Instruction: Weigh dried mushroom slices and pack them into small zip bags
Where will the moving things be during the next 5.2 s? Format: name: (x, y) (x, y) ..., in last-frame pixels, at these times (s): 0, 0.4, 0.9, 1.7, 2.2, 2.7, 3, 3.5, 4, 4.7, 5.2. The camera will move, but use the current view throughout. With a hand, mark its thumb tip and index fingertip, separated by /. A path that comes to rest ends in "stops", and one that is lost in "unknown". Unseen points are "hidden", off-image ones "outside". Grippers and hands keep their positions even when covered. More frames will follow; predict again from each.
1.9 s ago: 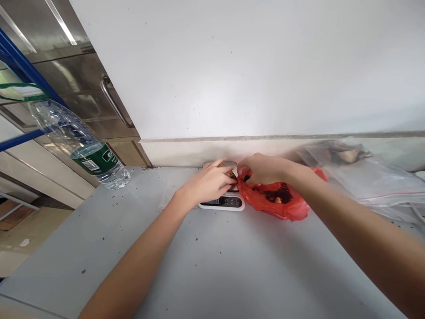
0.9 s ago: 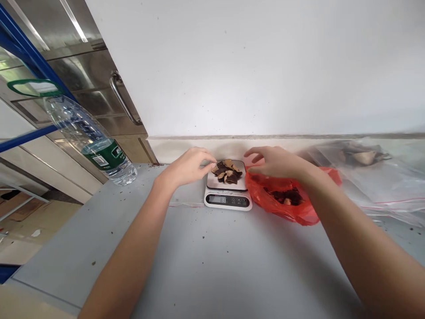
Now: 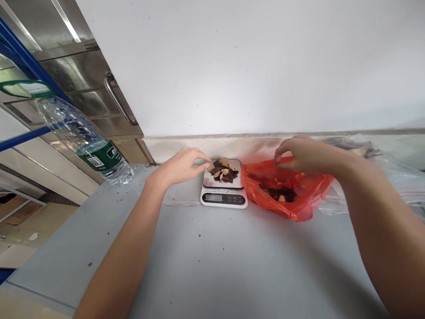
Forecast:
small clear zip bag: (182, 194) (181, 196) (175, 184) (166, 169) (191, 172) (175, 175) (173, 181) (180, 184) (184, 185) (180, 181) (176, 181)
left hand: (209, 165)/(210, 169) (187, 207)/(184, 190) (173, 190)/(174, 191) (188, 158)/(185, 159) (213, 201)/(215, 139) (201, 181)/(195, 151) (197, 185)/(190, 162) (206, 189)/(202, 167) (210, 191)/(204, 174) (209, 177)/(203, 168) (202, 180)/(195, 168)

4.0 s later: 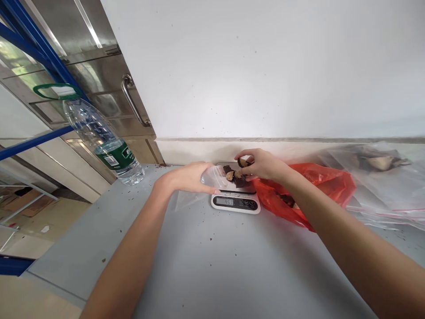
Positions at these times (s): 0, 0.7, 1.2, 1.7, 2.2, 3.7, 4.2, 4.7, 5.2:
small clear zip bag: (199, 187) (199, 182) (194, 183) (197, 185) (204, 182) (207, 187) (240, 184) (266, 171) (268, 174)
portion of dried mushroom slices: (238, 172) (233, 179) (230, 176) (232, 173) (232, 166) (238, 164) (231, 206) (261, 189) (262, 198)
left hand: (223, 194)/(216, 176) (224, 180)/(216, 170) (216, 183)/(207, 169) (219, 189)/(211, 173) (226, 187)/(218, 174) (231, 191)/(226, 175) (262, 171)/(261, 166) (277, 157)/(271, 163) (263, 161)/(251, 157)
right hand: (239, 173)/(233, 163) (219, 165)/(205, 145) (223, 178)/(219, 177) (232, 177)/(227, 176) (229, 166)/(224, 170) (238, 172)/(235, 168) (271, 166)/(265, 159) (291, 149)/(307, 159) (297, 160)/(296, 152)

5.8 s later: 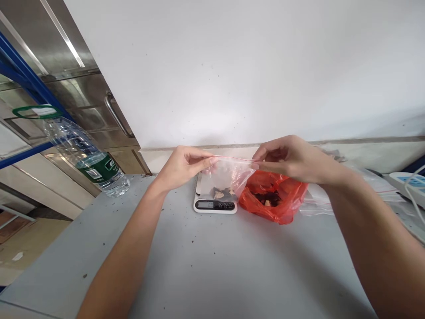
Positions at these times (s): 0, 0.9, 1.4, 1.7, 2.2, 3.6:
small clear zip bag: (227, 178) (232, 183) (236, 186) (236, 186) (239, 188) (220, 187)
portion of dried mushroom slices: (224, 193) (226, 198) (231, 203) (232, 202) (235, 207) (211, 203)
left hand: (223, 161)/(222, 163) (227, 164)/(227, 170) (229, 164)/(231, 171) (229, 164)/(229, 173) (232, 170)/(232, 172) (222, 160)/(217, 169)
right hand: (246, 166)/(258, 174) (242, 171)/(253, 177) (242, 175)/(256, 179) (239, 174)/(255, 180) (238, 172)/(246, 180) (239, 178)/(248, 183)

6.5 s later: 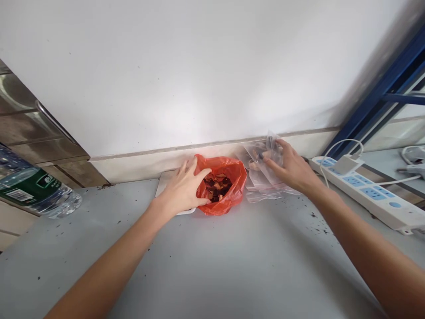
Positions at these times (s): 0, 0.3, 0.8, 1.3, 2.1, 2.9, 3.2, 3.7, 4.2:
small clear zip bag: (267, 158) (270, 157) (284, 167) (284, 167) (284, 167) (284, 167) (284, 167) (284, 167) (288, 165)
portion of dried mushroom slices: (260, 159) (261, 161) hidden hidden hidden hidden hidden hidden (299, 159)
left hand: (207, 199)/(210, 174) (202, 189)/(197, 162) (198, 194)/(200, 165) (199, 187)/(200, 178) (157, 206)/(155, 217) (166, 206)/(175, 196) (170, 201)/(179, 195) (250, 187)/(256, 183) (255, 190)/(263, 186)
right hand: (259, 156)/(269, 141) (266, 150)/(269, 137) (213, 179)/(206, 179) (225, 168)/(216, 156) (190, 192)/(209, 196) (204, 190)/(217, 195) (208, 189)/(221, 196) (274, 129)/(277, 140) (308, 152)/(303, 153)

